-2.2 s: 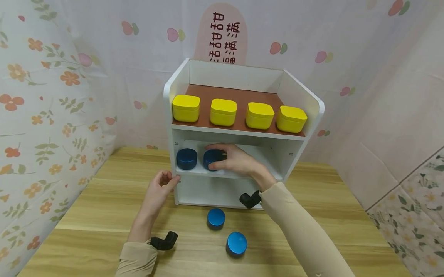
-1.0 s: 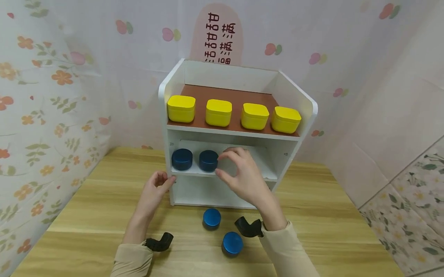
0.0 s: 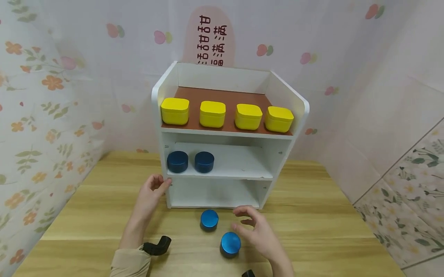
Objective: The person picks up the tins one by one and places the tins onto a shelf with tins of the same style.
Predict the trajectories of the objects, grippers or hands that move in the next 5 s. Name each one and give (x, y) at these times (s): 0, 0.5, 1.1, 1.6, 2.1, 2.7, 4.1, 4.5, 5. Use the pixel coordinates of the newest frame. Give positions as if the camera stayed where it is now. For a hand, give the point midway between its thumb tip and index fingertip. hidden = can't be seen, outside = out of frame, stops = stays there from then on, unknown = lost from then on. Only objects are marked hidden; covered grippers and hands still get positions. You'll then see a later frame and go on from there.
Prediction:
round blue tin: (230, 245) (230, 245) (228, 245) (230, 242) (235, 236) (243, 219) (239, 168) (234, 162) (232, 162)
right hand: (234, 220) (233, 232) (229, 241) (228, 241) (235, 235) (242, 217) (239, 166) (234, 160) (232, 159)

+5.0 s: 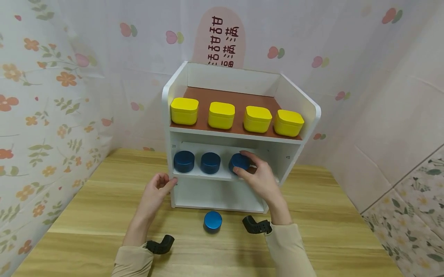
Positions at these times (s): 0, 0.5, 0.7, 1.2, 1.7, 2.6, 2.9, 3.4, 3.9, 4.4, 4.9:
right hand: (239, 161) (237, 161) (236, 161) (234, 162) (238, 170) (233, 205) (218, 211) (209, 219) (208, 221) (209, 220) (209, 215)

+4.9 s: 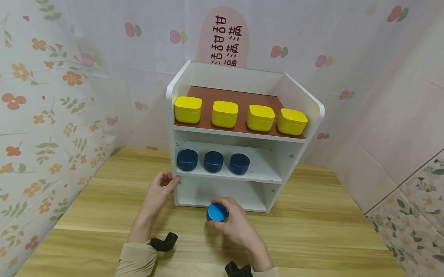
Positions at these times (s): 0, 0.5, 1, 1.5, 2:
round blue tin: (217, 213) (228, 204) (251, 183) (263, 173) (265, 169)
right hand: (212, 214) (222, 204) (246, 183) (259, 172) (263, 166)

